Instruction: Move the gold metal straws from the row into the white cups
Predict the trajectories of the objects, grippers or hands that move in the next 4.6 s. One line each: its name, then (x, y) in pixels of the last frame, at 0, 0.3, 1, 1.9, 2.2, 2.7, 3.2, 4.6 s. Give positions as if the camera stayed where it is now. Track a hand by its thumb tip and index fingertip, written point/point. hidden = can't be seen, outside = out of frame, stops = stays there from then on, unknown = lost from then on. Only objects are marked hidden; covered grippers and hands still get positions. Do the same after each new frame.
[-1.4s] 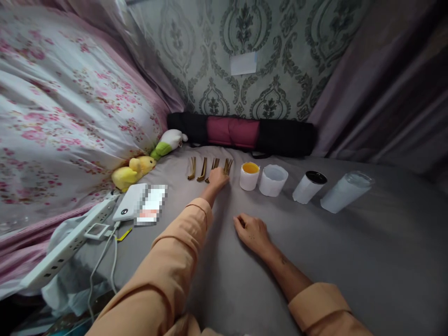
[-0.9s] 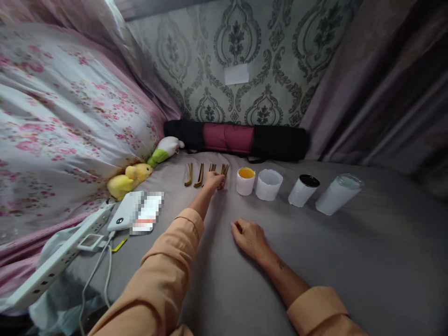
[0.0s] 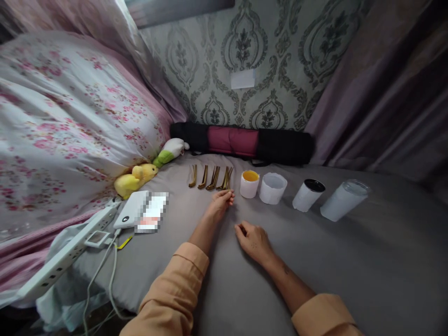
gold metal straw with spoon tip: (230, 181) (226, 187) (229, 199) (248, 194) (254, 200) (256, 203) (258, 199) (274, 205)
left hand: (233, 193)/(235, 192) (232, 201)/(234, 200) (236, 220)/(239, 214) (242, 228)/(249, 221) (244, 229)/(250, 223) (244, 229)/(249, 225) (246, 231)/(247, 224) (251, 236)/(254, 236)
right hand: (238, 227)/(239, 233) (242, 219)/(241, 225) (244, 217)/(242, 221) (253, 203)/(247, 207) (254, 203)/(248, 208) (252, 205)/(250, 208) (254, 204)/(253, 207) (272, 207)/(267, 210)

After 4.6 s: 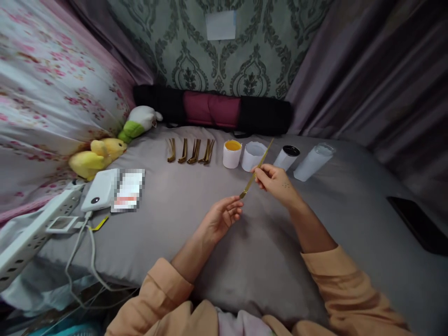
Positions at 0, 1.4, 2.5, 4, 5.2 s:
gold metal straw with spoon tip: (258, 168) (274, 190) (278, 187) (358, 146) hidden
left hand: (236, 198)/(239, 198) (258, 208)/(259, 205) (256, 207)/(258, 205) (249, 203)/(253, 202) (251, 203)/(254, 203)
right hand: (255, 169)/(251, 174) (279, 183)/(273, 186) (304, 164)/(294, 168) (422, 127)/(413, 127) unknown

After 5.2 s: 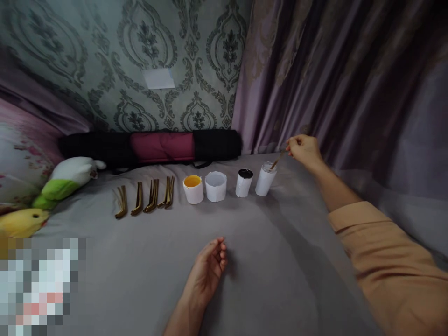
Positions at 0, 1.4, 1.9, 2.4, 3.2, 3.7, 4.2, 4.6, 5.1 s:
left hand: (219, 242)/(223, 239) (220, 242)/(223, 240) (219, 243)/(222, 239) (219, 242)/(222, 240) (216, 240)/(219, 238) (216, 241)/(219, 239) (210, 239)/(213, 237) (174, 217)/(178, 217) (167, 205)/(170, 199)

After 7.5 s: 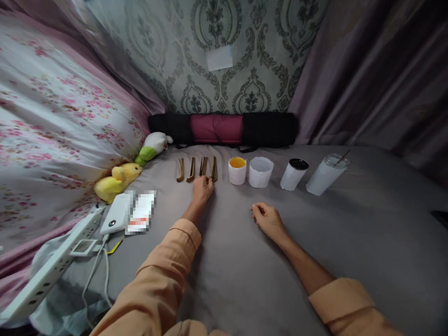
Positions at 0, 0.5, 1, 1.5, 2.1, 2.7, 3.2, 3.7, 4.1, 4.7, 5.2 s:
gold metal straw with spoon tip: hidden hidden (211, 169) (210, 169) (210, 168) (212, 170) (214, 170) (216, 172) (217, 174) (220, 178) (222, 188)
left hand: (211, 179)/(210, 180) (210, 178)/(210, 180) (208, 179)/(210, 179) (208, 179)/(210, 178) (210, 175)/(211, 176) (215, 179)/(216, 178) (218, 177)/(217, 179) (222, 181)/(222, 178) (223, 183)/(224, 180) (230, 199)/(230, 191) (231, 209)/(233, 199)

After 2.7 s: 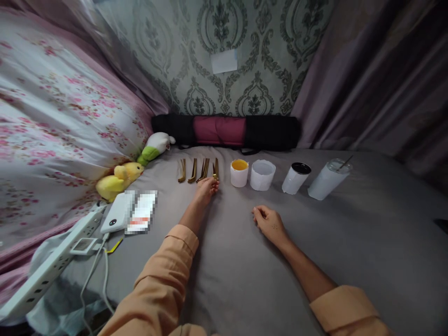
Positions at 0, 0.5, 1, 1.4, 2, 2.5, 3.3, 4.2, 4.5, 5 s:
gold metal straw with spoon tip: (214, 172) (216, 172) (218, 174) (219, 176) (222, 180) (224, 190) (228, 182) (245, 185) (254, 189) (259, 206)
left hand: (217, 180)/(218, 180) (220, 179)/(219, 181) (224, 183)/(224, 180) (224, 185)/(225, 182) (232, 201)/(232, 193) (233, 212)/(234, 202) (233, 213)/(236, 205) (235, 217)/(240, 210) (236, 219)/(242, 211) (238, 224)/(245, 216)
right hand: (255, 209)/(252, 214) (255, 209)/(252, 215) (255, 209)/(252, 215) (255, 210)/(253, 215) (254, 211)/(252, 215) (253, 213)/(250, 213) (253, 215)/(249, 209) (255, 214)/(252, 206) stops

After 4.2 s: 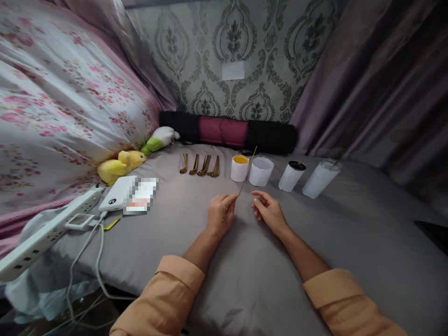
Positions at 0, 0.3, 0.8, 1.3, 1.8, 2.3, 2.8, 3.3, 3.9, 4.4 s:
gold metal straw with spoon tip: (246, 173) (255, 177) (258, 192) (263, 193) (264, 193) (267, 192) (271, 191) (273, 189) (272, 190) (270, 194)
left hand: (235, 201)/(240, 196) (236, 203)/(242, 198) (238, 208)/(244, 203) (238, 209)/(244, 204) (236, 204)/(240, 199) (236, 200)/(238, 199) (242, 205)/(243, 203) (246, 209)/(248, 208) (251, 212)/(254, 212) (252, 215)/(256, 213)
right hand: (255, 199)/(252, 194) (256, 198)/(252, 193) (256, 197)/(252, 192) (258, 194)/(253, 194) (260, 194)/(256, 194) (262, 195)/(258, 194) (265, 193)/(262, 193) (268, 192)/(264, 192) (266, 195)/(263, 196) (267, 198)/(262, 198)

